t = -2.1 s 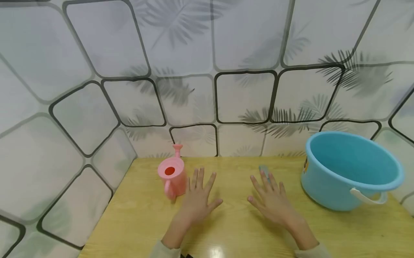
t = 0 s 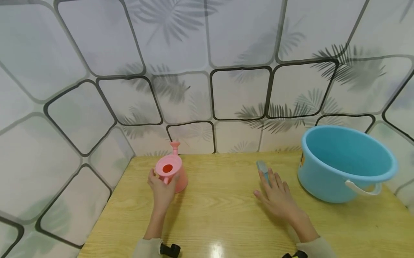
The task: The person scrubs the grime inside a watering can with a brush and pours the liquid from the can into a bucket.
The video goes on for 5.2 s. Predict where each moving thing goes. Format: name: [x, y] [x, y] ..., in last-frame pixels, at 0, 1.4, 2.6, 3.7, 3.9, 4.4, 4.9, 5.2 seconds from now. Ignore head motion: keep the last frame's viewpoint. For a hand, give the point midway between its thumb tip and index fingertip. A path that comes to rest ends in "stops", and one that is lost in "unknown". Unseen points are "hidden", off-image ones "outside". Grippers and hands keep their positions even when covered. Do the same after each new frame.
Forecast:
pink watering can: [171, 173] [170, 172] [171, 172] [172, 172] [174, 170] [177, 166] [186, 166] [193, 167]
blue scrub brush: [265, 172] [264, 177] [266, 178] [264, 178] [263, 175] [261, 168] [255, 165] [250, 167]
left hand: [165, 171] [172, 180] [170, 174] [173, 175] [174, 172] [180, 170] [190, 176] [194, 174]
right hand: [257, 181] [266, 184] [270, 188] [271, 185] [270, 181] [268, 176] [261, 173] [256, 175]

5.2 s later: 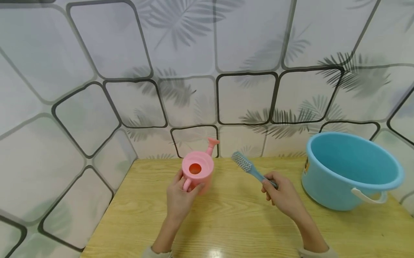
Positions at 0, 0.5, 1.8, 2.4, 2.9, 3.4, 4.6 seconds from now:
pink watering can: [199, 171] [209, 173] [220, 174] [229, 169] [232, 173] [234, 175] [235, 177]
blue scrub brush: [255, 172] [249, 175] [245, 176] [257, 166] [259, 168] [261, 171] [260, 173]
left hand: [198, 178] [208, 183] [218, 185] [226, 183] [228, 188] [230, 192] [229, 198]
right hand: [261, 180] [258, 183] [254, 177] [269, 166] [275, 164] [277, 165] [274, 168]

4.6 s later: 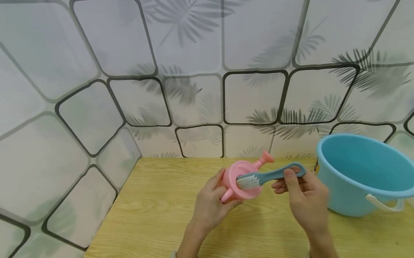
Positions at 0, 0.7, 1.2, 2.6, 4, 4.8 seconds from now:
blue scrub brush: [269, 176] [266, 177] [263, 178] [247, 185] [251, 185] [244, 186]
right hand: [284, 172] [277, 173] [273, 176] [249, 186] [258, 190] [245, 191]

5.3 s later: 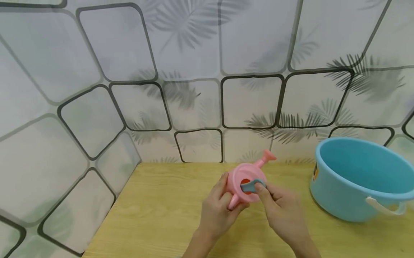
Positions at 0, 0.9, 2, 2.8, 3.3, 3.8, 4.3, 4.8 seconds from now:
pink watering can: [246, 182] [242, 181] [244, 183] [239, 185] stops
left hand: [239, 202] [237, 204] [237, 205] [231, 206] stops

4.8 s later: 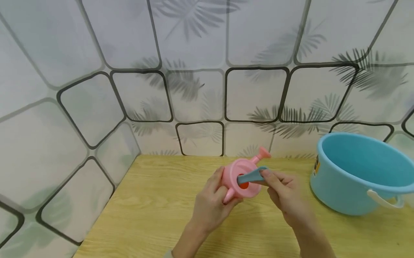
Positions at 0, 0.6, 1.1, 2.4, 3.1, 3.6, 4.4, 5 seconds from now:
right hand: [254, 174] [256, 175] [257, 175] [254, 180] [253, 180] [253, 175] [254, 176] [262, 176]

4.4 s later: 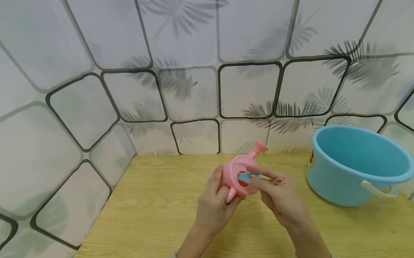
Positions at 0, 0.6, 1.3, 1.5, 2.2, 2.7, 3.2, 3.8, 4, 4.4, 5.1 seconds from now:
right hand: [249, 173] [257, 172] [245, 175] [251, 173] [245, 175] [248, 175] [251, 173] [253, 174] [256, 174] [258, 169] [246, 176]

